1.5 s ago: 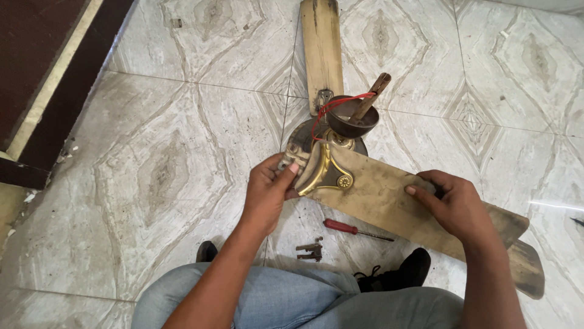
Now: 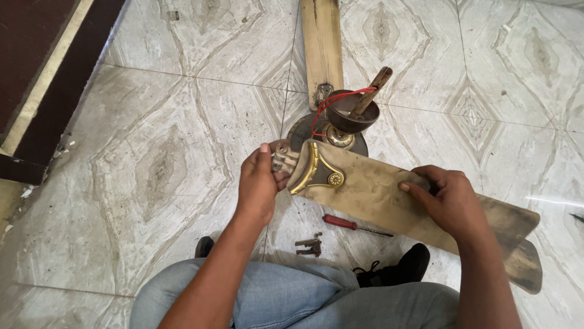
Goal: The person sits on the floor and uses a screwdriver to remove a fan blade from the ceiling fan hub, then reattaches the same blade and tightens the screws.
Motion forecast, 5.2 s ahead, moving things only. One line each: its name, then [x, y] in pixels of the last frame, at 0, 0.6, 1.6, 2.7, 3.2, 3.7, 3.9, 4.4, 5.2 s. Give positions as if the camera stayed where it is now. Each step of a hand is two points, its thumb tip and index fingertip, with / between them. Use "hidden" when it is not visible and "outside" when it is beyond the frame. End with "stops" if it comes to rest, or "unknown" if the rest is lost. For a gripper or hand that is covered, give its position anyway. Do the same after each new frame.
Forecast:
tan fan blade with gold ornament: [400, 199] [399, 198] [399, 198] [402, 195] [403, 194] [403, 198] [404, 199] [402, 201] [414, 191]
left hand: [272, 148]/[289, 147] [284, 153]/[295, 145] [274, 147]/[290, 143] [294, 159]/[299, 142] [293, 159]/[297, 147] [299, 162]/[299, 143] [293, 160]/[295, 143] [272, 143]/[293, 149] [261, 152]/[291, 156]
right hand: [405, 188]/[413, 175] [408, 187]/[417, 176] [402, 185]/[411, 172] [412, 180]/[420, 176] [408, 180]/[417, 175] [406, 181]/[416, 175] [402, 183]/[413, 176] [402, 184]/[415, 175] [392, 182]/[407, 182]

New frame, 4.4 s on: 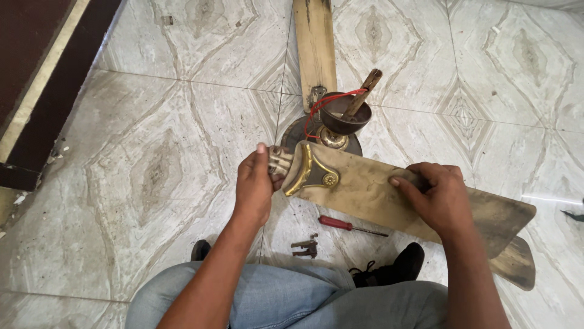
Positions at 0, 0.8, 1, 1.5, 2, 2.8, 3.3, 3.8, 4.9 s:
tan fan blade with gold ornament: [394, 199] [405, 189] [409, 187] [370, 214] [407, 171] [578, 297] outside outside [506, 305]
ceiling fan with two blades and red wires: [327, 140] [327, 140] [327, 140] [327, 140] [327, 140] [327, 140] [327, 140] [408, 138] [363, 166]
left hand: [264, 146]/[286, 151] [253, 154]/[284, 158] [254, 156]/[273, 157] [266, 160]/[277, 131] [260, 156]/[272, 124] [271, 161]/[267, 159] [299, 173]/[270, 146] [320, 163]/[307, 119] [341, 207]/[328, 173]
right hand: [395, 183]/[407, 174] [383, 181]/[398, 181] [368, 191]/[376, 190] [367, 248]/[379, 160] [418, 215]/[447, 146] [521, 325]/outside outside outside unknown

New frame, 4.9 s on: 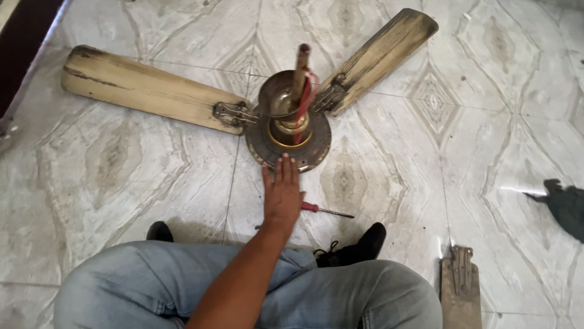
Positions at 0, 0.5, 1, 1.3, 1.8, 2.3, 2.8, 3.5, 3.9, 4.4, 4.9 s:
ceiling fan with two blades and red wires: [290, 132] [269, 123] [246, 115] [250, 122] [245, 120] [241, 118] stops
red-handled screwdriver: [317, 208] [317, 208] [291, 204] [305, 213] [285, 168] [265, 143] [272, 139] [262, 140] [261, 141] [254, 133] [253, 128]
left hand: [305, 193]/[293, 159] [302, 198]/[299, 159] [224, 183]/[215, 141] [218, 173]/[220, 146] [232, 188]/[215, 142] [225, 184]/[215, 142] [225, 183]/[216, 142] [222, 178]/[216, 143] stops

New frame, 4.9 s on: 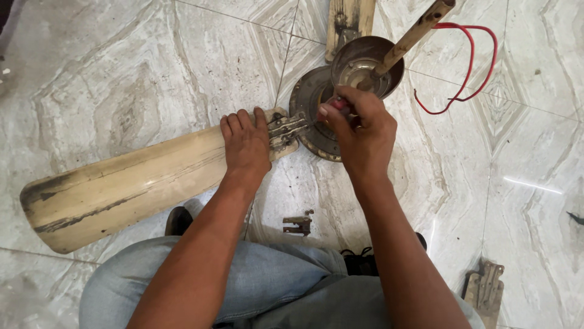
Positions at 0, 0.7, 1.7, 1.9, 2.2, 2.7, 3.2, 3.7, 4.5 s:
red-handled screwdriver: [329, 111] [328, 115] [317, 117] [315, 115] [312, 111] [306, 117] [320, 124] [312, 113] [323, 126]
right hand: [325, 108]/[339, 90] [331, 111]/[337, 93] [330, 97]/[317, 95] [332, 85]/[319, 93] [327, 84]/[318, 101] [317, 84]/[312, 105] [348, 97]/[334, 118] [334, 73]/[326, 98] [330, 114]/[346, 107]

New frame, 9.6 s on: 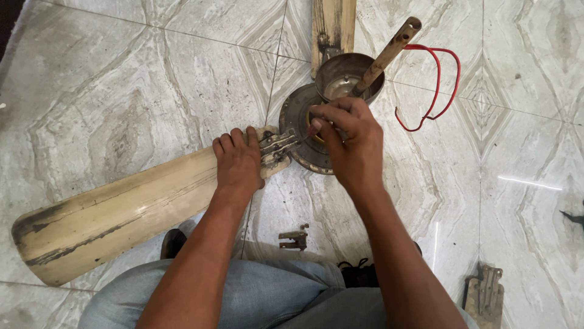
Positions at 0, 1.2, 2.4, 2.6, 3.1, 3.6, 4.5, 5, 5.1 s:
right hand: [317, 123]/[315, 111] [323, 121]/[320, 99] [313, 125]/[314, 109] [318, 125]/[315, 111] [317, 126]/[313, 105] [319, 122]/[318, 101] [312, 127]/[313, 104] [315, 125]/[316, 105] [313, 126]/[317, 108]

